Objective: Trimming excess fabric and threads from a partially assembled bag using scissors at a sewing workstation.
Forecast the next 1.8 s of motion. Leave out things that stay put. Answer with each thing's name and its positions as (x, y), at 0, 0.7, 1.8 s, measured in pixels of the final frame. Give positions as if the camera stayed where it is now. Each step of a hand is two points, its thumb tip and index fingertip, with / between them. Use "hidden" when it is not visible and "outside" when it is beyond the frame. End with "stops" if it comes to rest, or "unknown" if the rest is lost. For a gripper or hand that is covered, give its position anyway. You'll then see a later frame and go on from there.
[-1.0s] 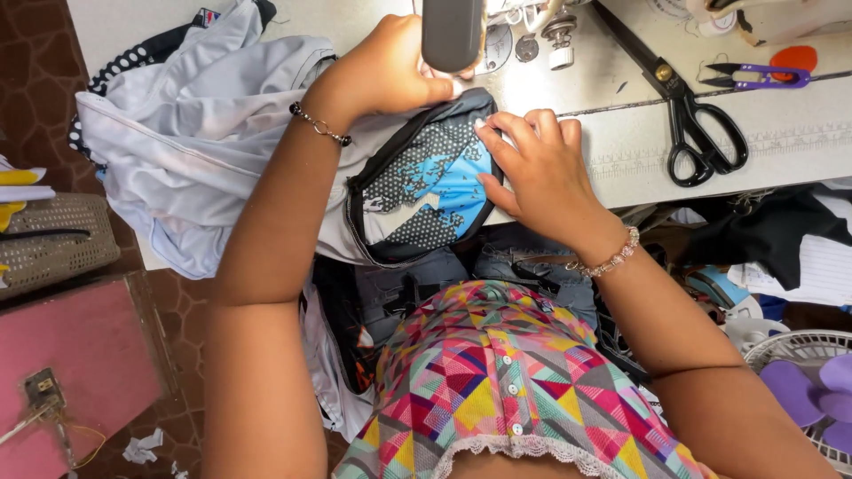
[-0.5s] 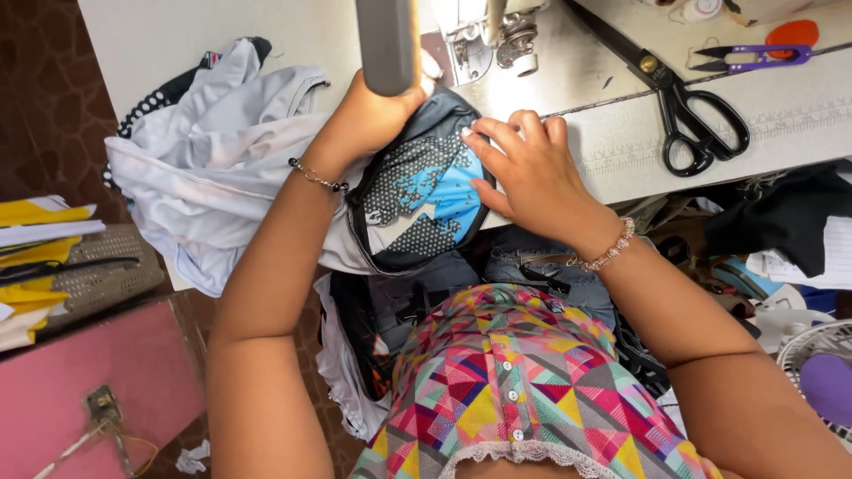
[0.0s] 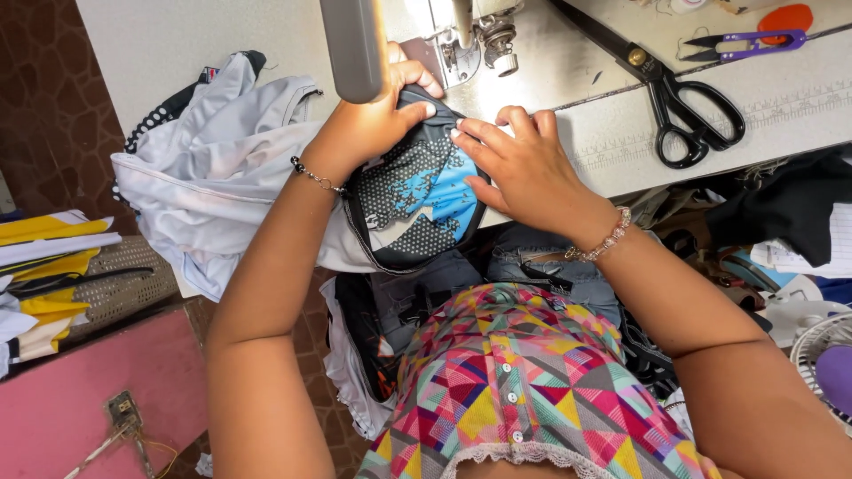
left hand: (431, 106)/(436, 94) (431, 68)/(428, 82) (456, 114)/(437, 66)
right hand: (469, 179)/(459, 139) (460, 166)/(448, 124) (522, 191)/(555, 206)

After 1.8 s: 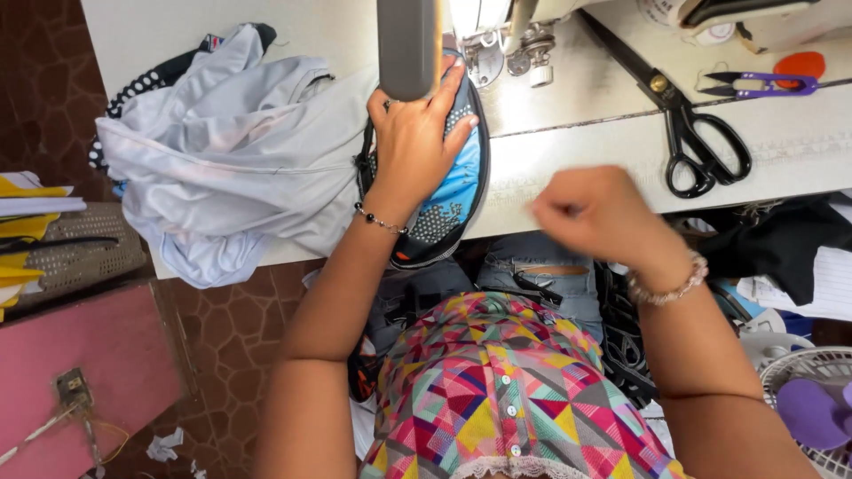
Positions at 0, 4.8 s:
partly sewn bag of pale grey and blue-black patterned fabric: (300, 157) (274, 197)
large black tailor's scissors: (670, 97) (678, 82)
left hand: (472, 119)/(459, 67) (435, 157)/(423, 131)
right hand: (532, 205)/(564, 225) (657, 98)/(669, 74)

